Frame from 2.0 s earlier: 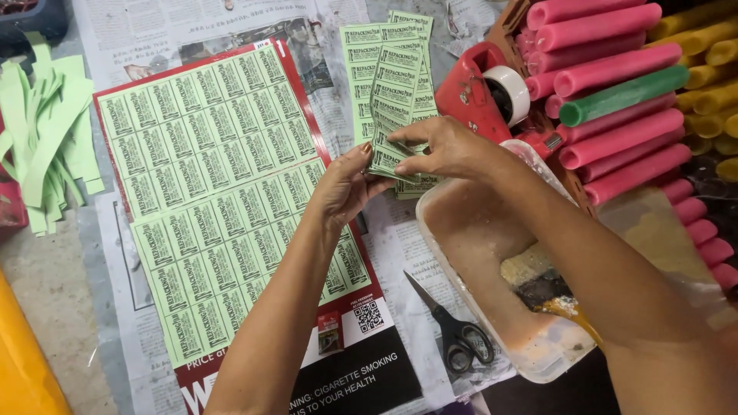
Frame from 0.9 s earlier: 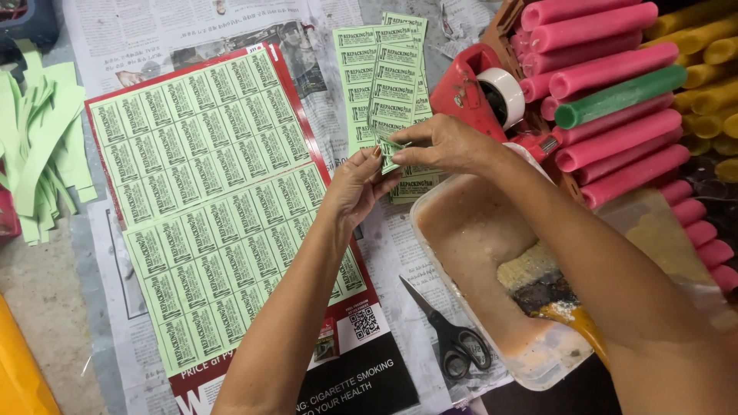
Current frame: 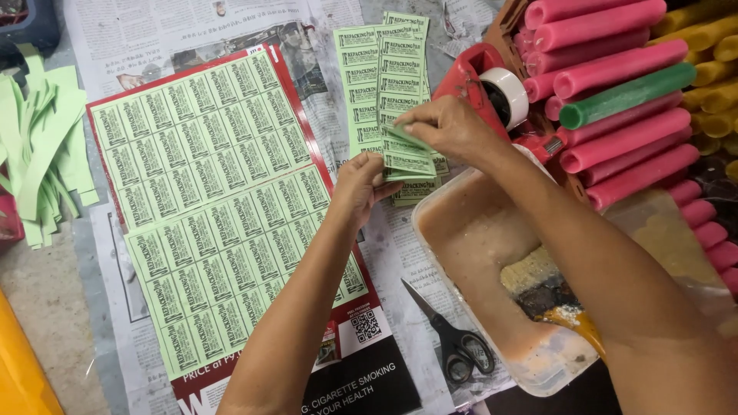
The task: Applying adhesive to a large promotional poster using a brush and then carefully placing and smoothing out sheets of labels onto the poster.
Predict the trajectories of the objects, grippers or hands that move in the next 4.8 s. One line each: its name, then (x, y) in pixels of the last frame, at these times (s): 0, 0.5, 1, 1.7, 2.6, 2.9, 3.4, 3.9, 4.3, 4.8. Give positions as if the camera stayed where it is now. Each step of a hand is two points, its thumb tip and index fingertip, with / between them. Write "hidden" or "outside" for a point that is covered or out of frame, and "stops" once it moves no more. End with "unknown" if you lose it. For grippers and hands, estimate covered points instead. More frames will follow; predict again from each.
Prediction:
green label strip: (404, 115) (416, 76) (317, 227) outside (263, 389) (285, 388) (290, 369) (281, 376) (284, 363) (287, 360)
green label strip: (408, 164) (416, 132) (226, 142) (155, 241) stops
left hand: (388, 163)/(384, 165) (395, 147)/(410, 142) (193, 221)/(206, 212) outside/(173, 360) outside outside (193, 408)/(186, 413) (191, 412)/(161, 406) (235, 410)/(225, 391) (241, 406)/(227, 387)
right hand: (410, 128)/(398, 124) (441, 51)/(427, 33) unknown

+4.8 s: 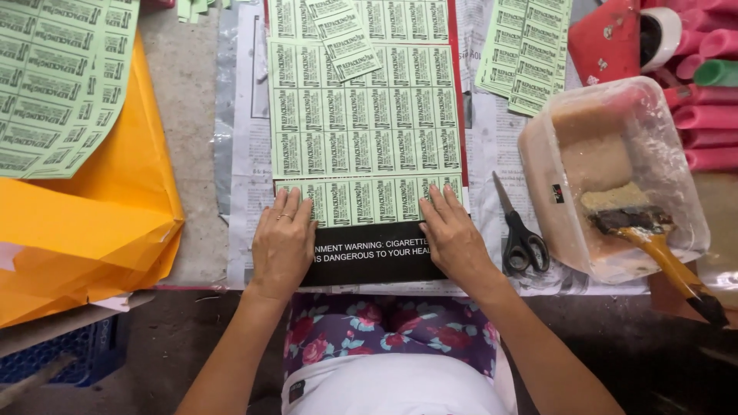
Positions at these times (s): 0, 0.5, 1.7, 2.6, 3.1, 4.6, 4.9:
green label strip: (341, 30) (341, 30) (341, 30) (341, 30) outside (399, 78) (399, 180)
left hand: (316, 223)/(311, 202) (314, 222)/(307, 201) (298, 209)/(299, 203) (334, 103)/(334, 97) (336, 68)/(344, 76) (370, 98)/(383, 118) (317, 149)/(306, 141)
right hand: (419, 224)/(419, 201) (418, 226)/(419, 203) (413, 215)/(413, 199) (450, 220)/(451, 203) (440, 244)/(435, 223) (446, 140)/(440, 136) (483, 198)/(482, 194)

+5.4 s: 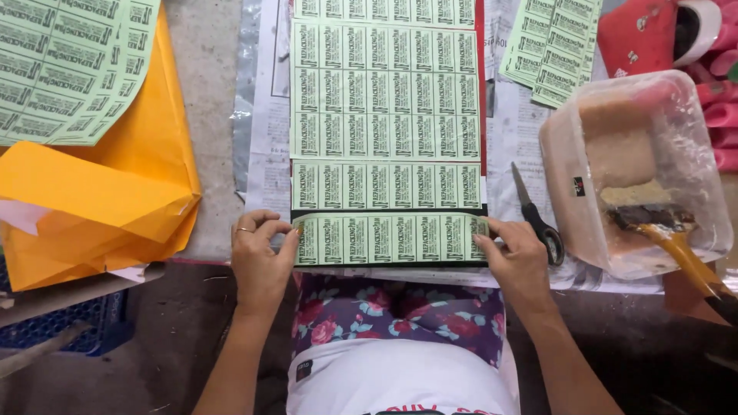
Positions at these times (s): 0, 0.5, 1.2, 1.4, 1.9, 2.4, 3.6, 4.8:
green label strip: (387, 239) (388, 234) (405, 223) (404, 222) (387, 231) (386, 239) (365, 231) (332, 240)
left hand: (294, 233)/(288, 233) (296, 231)/(289, 230) (330, 251)/(330, 232) (329, 251)/(330, 232) (312, 245)/(311, 230) (293, 246)/(289, 232) (283, 258)/(292, 253) (293, 255)/(293, 233)
right hand: (474, 237)/(481, 220) (470, 235)/(478, 211) (468, 253)/(455, 230) (465, 248)/(455, 229) (454, 248)/(451, 232) (355, 242)/(359, 231) (334, 265)/(329, 240) (321, 238)/(317, 202)

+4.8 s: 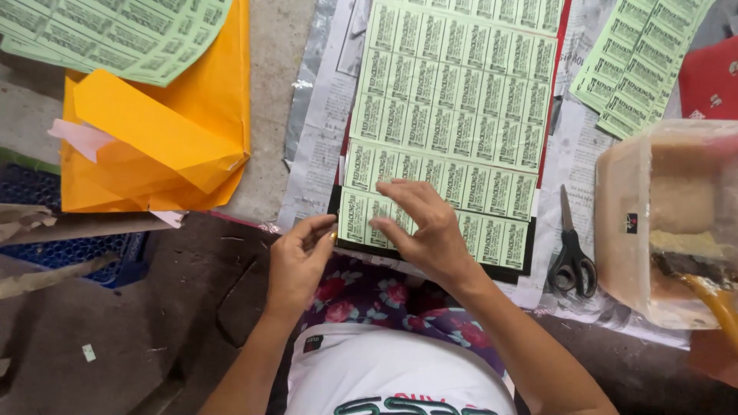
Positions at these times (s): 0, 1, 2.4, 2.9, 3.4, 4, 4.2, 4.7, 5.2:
paintbrush with yellow handle: (699, 279) (699, 279) (699, 279) (699, 279) (716, 273) outside (700, 265) outside (505, 3)
left hand: (333, 234)/(336, 212) (331, 177)/(372, 190) unknown
right hand: (369, 223)/(371, 187) (375, 253)/(369, 225) (419, 269)/(408, 226) (696, 299)/(726, 265) outside outside outside outside (543, 30)/(550, 27)

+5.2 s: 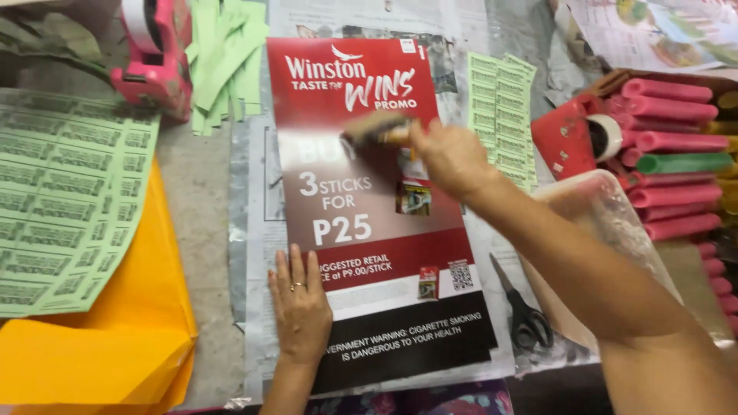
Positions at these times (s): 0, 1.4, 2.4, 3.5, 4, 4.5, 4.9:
paintbrush with yellow handle: (385, 133) (301, 67) (324, 72) (405, 92) (406, 78) (449, 280) (389, 148)
left hand: (306, 290)/(313, 252) (303, 292)/(314, 250) (301, 294)/(312, 250) (301, 289)/(312, 251) (303, 288)/(312, 250) (309, 293)/(320, 262) (350, 371)/(331, 324)
right hand: (420, 152)/(425, 147) (313, 84)/(316, 100) (346, 91)/(346, 94) (427, 106)/(423, 115) (428, 86)/(425, 104) (510, 320)/(479, 281) (409, 177)/(405, 180)

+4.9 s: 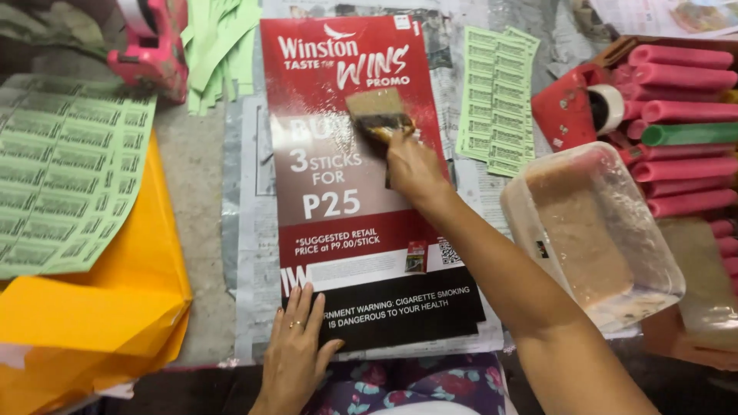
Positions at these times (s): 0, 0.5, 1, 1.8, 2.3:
paintbrush with yellow handle: (384, 124) (340, 218) (316, 195) (357, 312) (387, 296)
left hand: (343, 340)/(323, 294) (335, 355)/(324, 322) (330, 353)/(323, 325) (302, 363)/(302, 356) (291, 362)/(291, 349)
right hand: (401, 152)/(398, 155) (378, 237)/(361, 211) (356, 212)/(337, 188) (410, 316)/(377, 302) (430, 308)/(413, 293)

